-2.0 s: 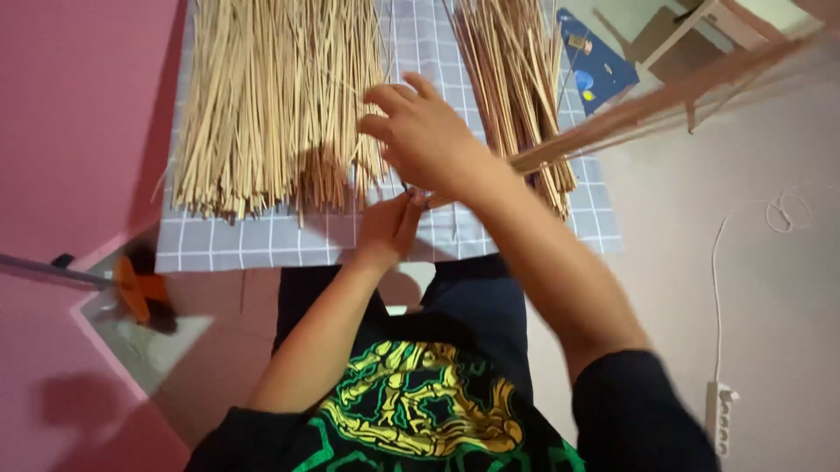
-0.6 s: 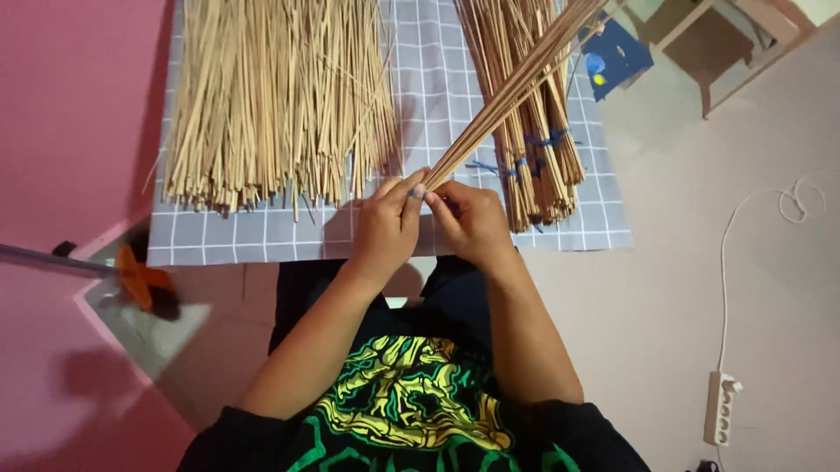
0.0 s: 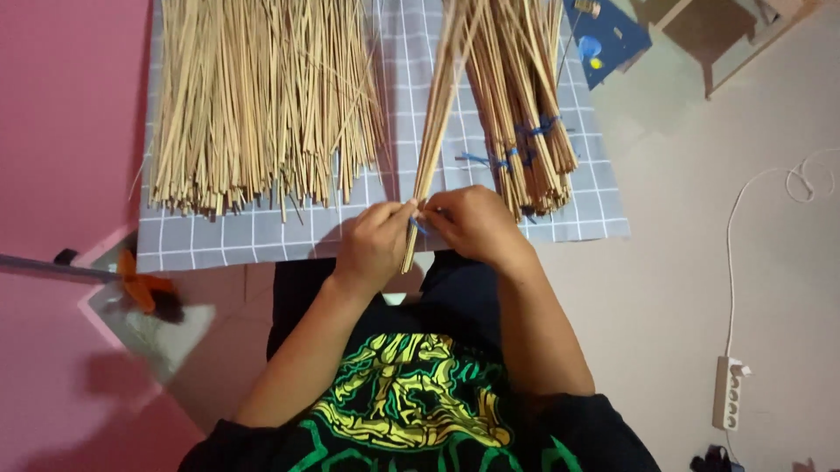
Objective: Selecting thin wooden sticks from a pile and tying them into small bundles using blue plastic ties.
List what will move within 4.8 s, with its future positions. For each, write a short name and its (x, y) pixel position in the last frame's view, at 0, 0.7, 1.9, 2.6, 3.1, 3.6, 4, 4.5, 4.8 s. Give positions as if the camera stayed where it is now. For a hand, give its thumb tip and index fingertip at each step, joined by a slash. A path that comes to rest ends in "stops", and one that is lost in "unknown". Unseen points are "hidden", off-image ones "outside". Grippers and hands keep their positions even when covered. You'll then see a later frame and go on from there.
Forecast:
tied bundle of wooden sticks: (434, 118) (431, 135) (437, 123) (442, 141) (439, 151) (446, 134) (445, 130) (443, 130) (439, 134)
blue plastic tie: (417, 223) (441, 220) (431, 194) (423, 209) (428, 220) (433, 209) (430, 197) (429, 207) (428, 206)
left hand: (407, 217)/(418, 204) (408, 223)/(422, 209) (428, 213)/(427, 209) (426, 223)/(408, 220) (420, 229)/(413, 204) (425, 221)/(437, 209) (424, 205)/(426, 180) (419, 194)/(413, 175) (417, 190)/(413, 176)
right hand: (429, 221)/(432, 221) (426, 232)/(425, 221) (431, 200)/(426, 195) (437, 206)/(428, 201) (434, 226)/(431, 223) (436, 217)/(433, 207) (435, 216)/(431, 209) (449, 216)/(443, 219) (449, 226)/(447, 233)

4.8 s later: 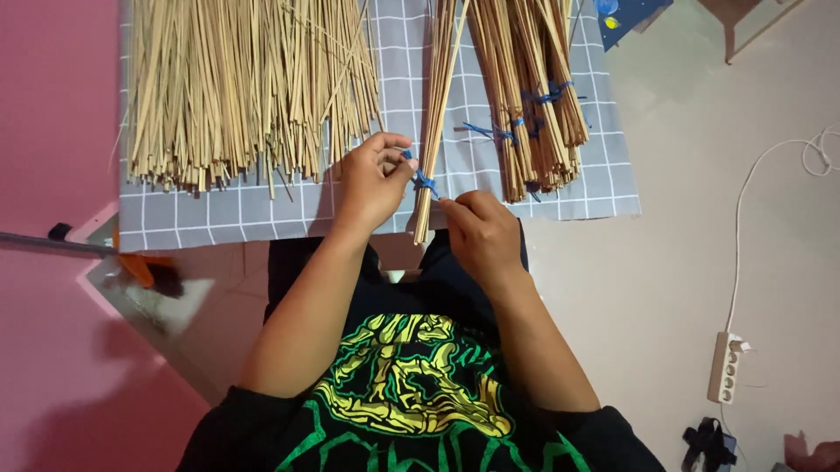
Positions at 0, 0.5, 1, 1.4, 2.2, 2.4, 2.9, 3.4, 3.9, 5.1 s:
tied bundle of wooden sticks: (436, 100) (435, 106) (436, 112) (433, 108) (435, 119) (502, 87) (542, 26) (531, 34) (536, 53) (536, 53)
blue plastic tie: (424, 180) (424, 184) (423, 187) (421, 189) (440, 223) (509, 203) (554, 96) (535, 114) (540, 128) (540, 128)
left hand: (414, 163)/(410, 147) (411, 161)/(409, 149) (409, 160)/(408, 148) (411, 162)/(407, 141) (395, 146)/(400, 141) (398, 146)/(401, 142) (403, 150)/(405, 145) (405, 156)/(403, 145) (210, 96)/outside (304, 50)/(275, 64)
right hand: (447, 201)/(445, 208) (447, 210)/(444, 216) (448, 214)/(444, 224) (451, 222)/(448, 216) (439, 267)/(430, 265) (506, 247)/(495, 242) (552, 136)/(564, 116) (514, 172)/(529, 137) (760, 176)/(734, 85) (426, 167)/(427, 142)

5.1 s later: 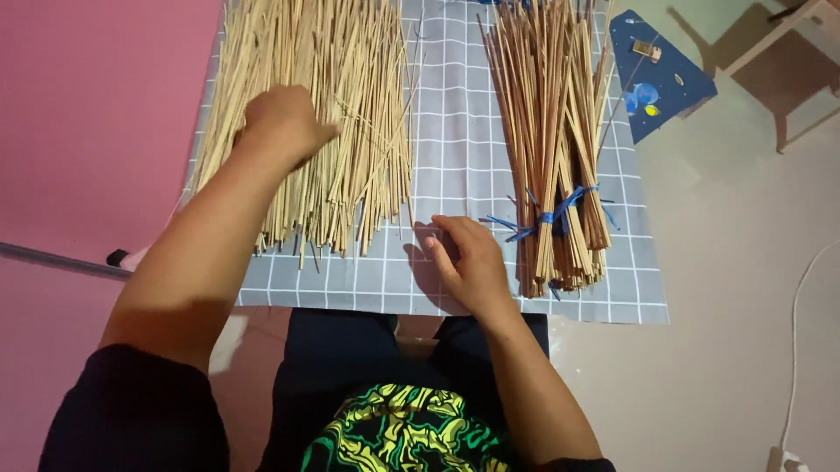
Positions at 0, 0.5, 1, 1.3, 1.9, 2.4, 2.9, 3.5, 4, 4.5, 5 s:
bunch of loose wooden sticks: hidden hidden (306, 31) (439, 125) (474, 100) (470, 113) (477, 105) (534, 122) (454, 176) (560, 97) (475, 121)
left hand: (329, 122)/(302, 133) (313, 103)/(290, 116) (322, 82)/(339, 72) (435, 162)/(446, 142) (312, 157)/(302, 158) (294, 140)/(291, 145) (237, 162)/(244, 149) (358, 229)/(353, 215) (357, 286)/(359, 269) (345, 218)/(346, 199) (389, 123)/(393, 110)
right hand: (431, 245)/(435, 220) (433, 247)/(436, 225) (450, 235)/(445, 214) (457, 226)/(436, 208) (479, 222)/(468, 207) (474, 225)/(462, 211) (480, 222)/(469, 207) (496, 218)/(493, 208) (524, 91)/(504, 64) (670, 61)/(658, 1) (494, 106)/(477, 78)

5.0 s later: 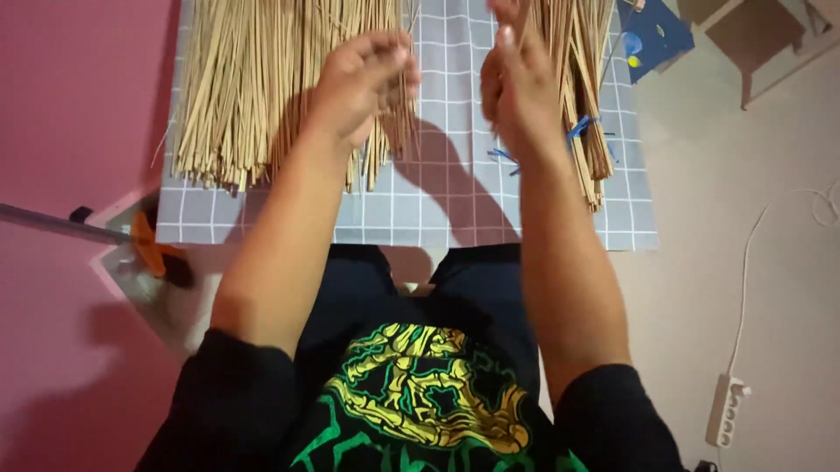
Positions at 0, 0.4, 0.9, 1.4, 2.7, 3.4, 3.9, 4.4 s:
bunch of loose wooden sticks: (489, 55) (421, 72) (535, 2) (448, 24) (482, 69) (464, 58) (511, 82) (483, 47)
left hand: (401, 58)/(405, 47) (383, 141)/(388, 127) (212, 29)/outside (470, 98)/(456, 92) (445, 160)/(442, 157) (452, 156)/(448, 159) (447, 160)/(444, 165) (421, 143)/(427, 147)
right hand: (510, 35)/(491, 10) (520, 36)/(519, 23) (505, 6)/outside (438, 119)/(437, 52) (449, 153)/(446, 140) (457, 147)/(445, 134) (453, 154)/(441, 144) (461, 159)/(456, 134)

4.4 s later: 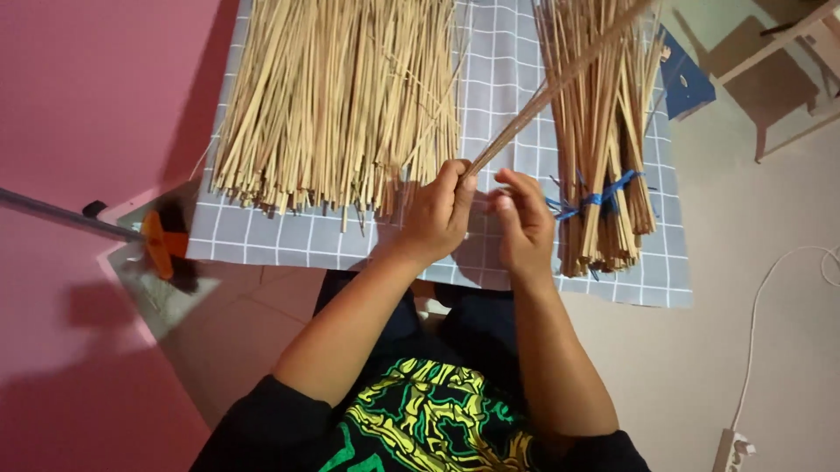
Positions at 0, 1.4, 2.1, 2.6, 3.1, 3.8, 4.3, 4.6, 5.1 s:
bunch of loose wooden sticks: (545, 97) (335, 63) (486, 72) (509, 86) (472, 77) (479, 101) (471, 115) (502, 123) (494, 113)
left hand: (470, 180)/(473, 183) (394, 178)/(413, 188) (461, 173)/(467, 189) (464, 179)/(465, 203) (456, 173)/(464, 189) (461, 180)/(476, 180) (490, 208)/(459, 201) (492, 202)/(483, 210) (468, 185)/(469, 198)
right hand: (503, 197)/(501, 172) (467, 82)/(468, 103) (494, 174)/(491, 166) (485, 178)/(478, 176) (510, 169)/(503, 167) (515, 172)/(506, 147) (477, 188)/(477, 166) (473, 191)/(474, 174) (465, 198)/(470, 182)

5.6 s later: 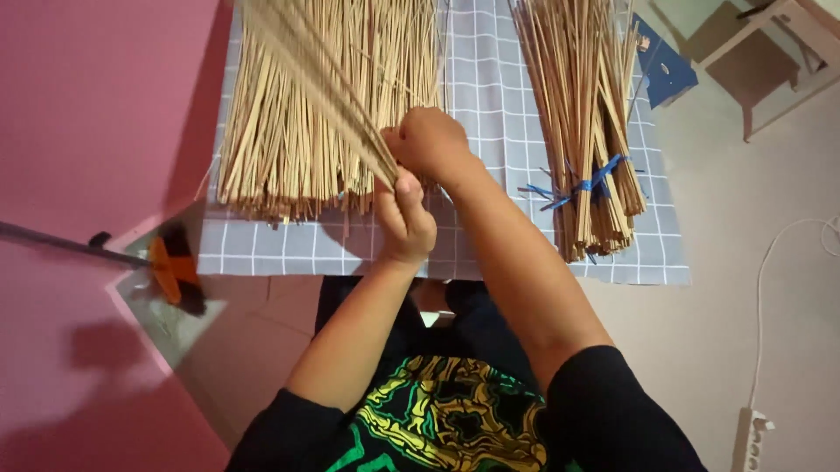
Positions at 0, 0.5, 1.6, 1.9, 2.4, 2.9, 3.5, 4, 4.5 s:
bunch of loose wooden sticks: (328, 92) (390, 79) (542, 119) (471, 91) (297, 85) (375, 68) (404, 52) (411, 82) (302, 114)
left hand: (405, 178)/(417, 177) (416, 171)/(428, 180) (479, 193)/(457, 206) (451, 174)/(453, 189) (403, 165)/(410, 186) (425, 157)/(427, 188) (460, 171)/(442, 194) (436, 148)/(443, 184) (406, 187)/(402, 228)
right hand: (395, 134)/(416, 150) (406, 130)/(415, 137) outside outside (397, 130)/(415, 147) (485, 131)/(478, 130) (466, 200)/(463, 196) (457, 206)/(450, 200) (461, 197)/(456, 194)

